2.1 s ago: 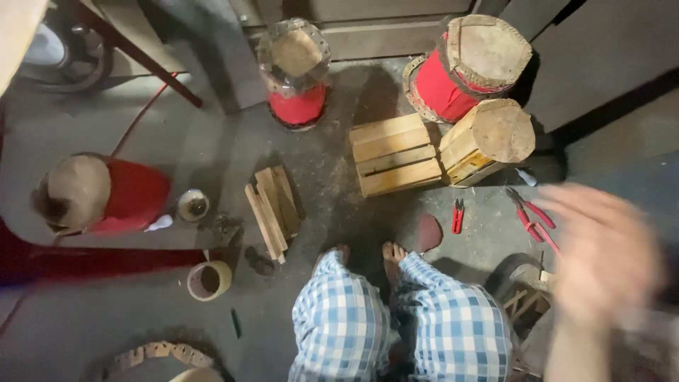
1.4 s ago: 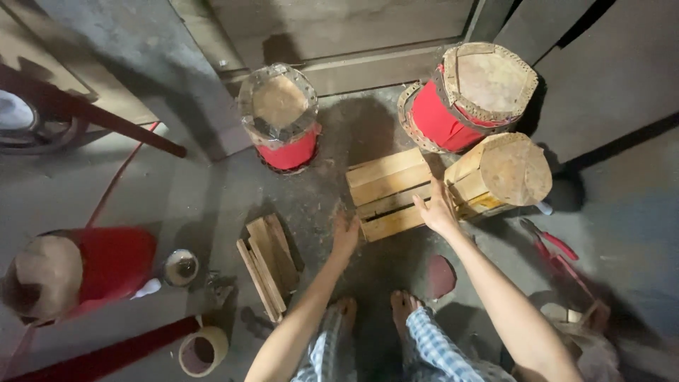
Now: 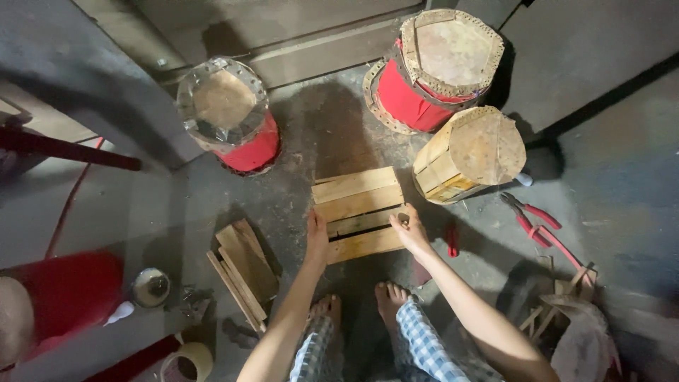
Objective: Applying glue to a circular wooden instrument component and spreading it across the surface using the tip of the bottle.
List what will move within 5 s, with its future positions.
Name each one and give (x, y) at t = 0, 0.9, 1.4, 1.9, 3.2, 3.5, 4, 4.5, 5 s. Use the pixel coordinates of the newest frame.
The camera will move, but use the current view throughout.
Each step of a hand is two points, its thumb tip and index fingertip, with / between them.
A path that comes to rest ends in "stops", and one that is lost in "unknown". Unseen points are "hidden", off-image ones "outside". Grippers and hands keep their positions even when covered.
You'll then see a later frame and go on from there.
bundle of wooden slats: (243, 273) (243, 273) (258, 251) (238, 261) (229, 257) (236, 270) stops
bare wooden stave drum: (472, 154) (472, 154) (472, 154) (472, 154) (472, 154) (472, 154) (491, 146) (485, 146) (501, 151)
left hand: (319, 211)/(311, 209) (265, 278)/(251, 268) (287, 286)/(261, 279) (257, 290)/(236, 283) (262, 283)/(226, 269) (378, 189)/(356, 159) (481, 135)/(446, 103) (463, 145)/(454, 115) (479, 153)/(469, 117)
right hand: (390, 215)/(408, 206) (446, 263)/(441, 253) (426, 288)/(424, 276) (431, 290)/(427, 280) (519, 187)/(517, 180) (557, 141)/(546, 138) (551, 132)/(538, 129) (516, 141)/(529, 132) (530, 152)/(547, 144)

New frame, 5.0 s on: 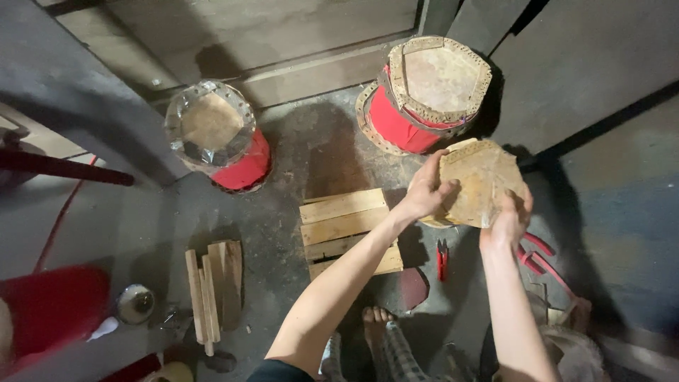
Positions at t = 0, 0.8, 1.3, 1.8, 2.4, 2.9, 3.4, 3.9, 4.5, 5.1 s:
bare wooden stave drum: (474, 186) (327, 250) (314, 247) (321, 238) (318, 236) (327, 233) (329, 231) (326, 230) (329, 229) (331, 226)
short perforated tan strip: (459, 152) (316, 198) (307, 198) (309, 190) (309, 192) (310, 190) (307, 188) (287, 193) (289, 178) (292, 179)
left hand: (458, 184)/(449, 149) (327, 242)/(300, 204) (306, 221)/(289, 192) (300, 210)/(300, 186) (297, 209)/(308, 186) (298, 208)/(305, 184) (294, 207)/(300, 186) (279, 215)/(284, 195) (279, 201)/(282, 184) (284, 199)/(287, 183)
right hand: (508, 184)/(525, 176) (372, 214)/(386, 195) (373, 211)/(377, 188) (345, 177)/(340, 162) (338, 187)/(324, 172) (336, 193)/(330, 171) (342, 185)/(339, 164) (372, 208)/(375, 189) (384, 202)/(376, 185) (372, 206)/(371, 189)

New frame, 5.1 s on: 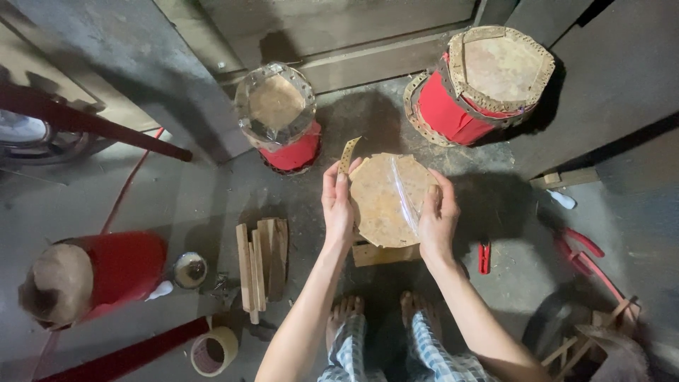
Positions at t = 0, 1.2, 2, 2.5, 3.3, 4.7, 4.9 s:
short perforated tan strip: (347, 156) (353, 158) (338, 177) (354, 180) (367, 175) (369, 170) (369, 169)
left hand: (339, 175)/(343, 160) (342, 174)/(350, 160) (329, 193)/(331, 177) (347, 199)/(344, 190) (357, 195)/(356, 184) (364, 183)/(361, 164) (363, 182)/(363, 162)
right hand: (429, 185)/(428, 169) (431, 187)/(430, 170) (452, 186)/(450, 168) (383, 172)/(380, 166) (375, 155)/(377, 154) stops

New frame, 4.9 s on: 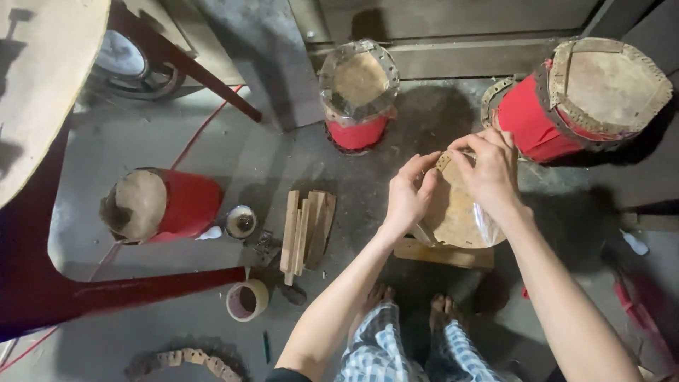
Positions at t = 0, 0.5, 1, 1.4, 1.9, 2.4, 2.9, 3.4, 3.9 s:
right hand: (452, 153)/(453, 149) (516, 201)/(529, 180) (492, 200)/(510, 181) (503, 200)/(510, 181) (505, 201)/(510, 182) (484, 182)/(476, 158) (473, 195)/(445, 166) (478, 190)/(462, 157) (473, 191)/(449, 161)

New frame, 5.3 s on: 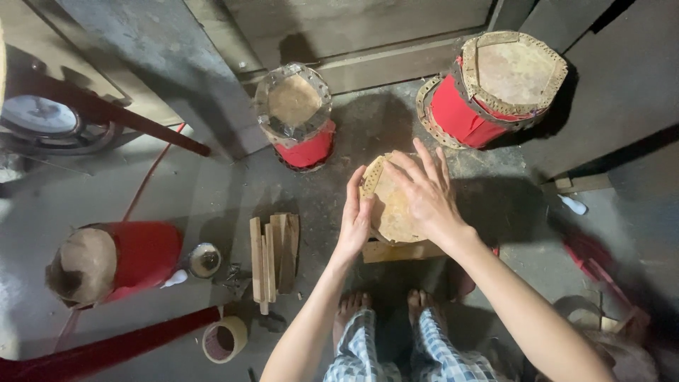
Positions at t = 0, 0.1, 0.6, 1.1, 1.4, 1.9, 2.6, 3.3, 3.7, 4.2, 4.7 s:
short perforated tan strip: (371, 178) (371, 178) (372, 178) (372, 177) (374, 177) (370, 173) (368, 170) (365, 165) (351, 160) stops
left hand: (373, 193)/(365, 164) (373, 192)/(366, 163) (371, 191)/(364, 164) (369, 194)/(361, 166) (370, 194)/(364, 166) (366, 188)/(367, 162) (367, 189)/(367, 164) (354, 184)/(360, 167) stops
right hand: (412, 192)/(386, 167) (412, 193)/(386, 167) (413, 193)/(385, 167) (399, 197)/(386, 177) (413, 187)/(399, 169) (450, 213)/(454, 195) (442, 217)/(449, 198) (409, 244)/(429, 199) (378, 236)/(385, 205) (378, 235)/(379, 210) (381, 228)/(378, 212)

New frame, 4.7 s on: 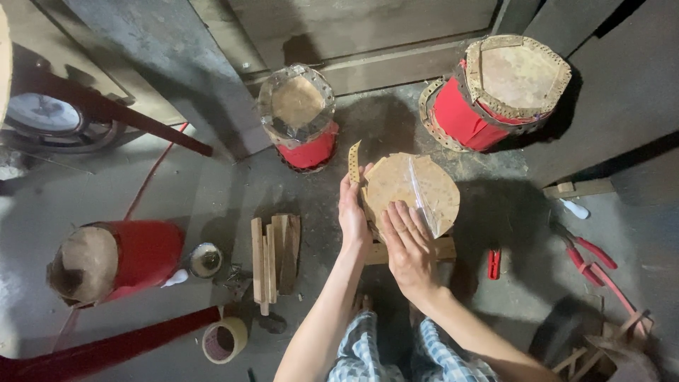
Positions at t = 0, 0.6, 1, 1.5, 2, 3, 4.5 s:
short perforated tan strip: (353, 162) (353, 163) (354, 163) (366, 163) (375, 166) (379, 158) (377, 156)
left hand: (353, 184)/(359, 167) (353, 186)/(358, 168) (355, 185)/(359, 167) (352, 182)/(360, 174) (366, 183)/(366, 171) (370, 172)/(373, 161) (372, 175)/(379, 158)

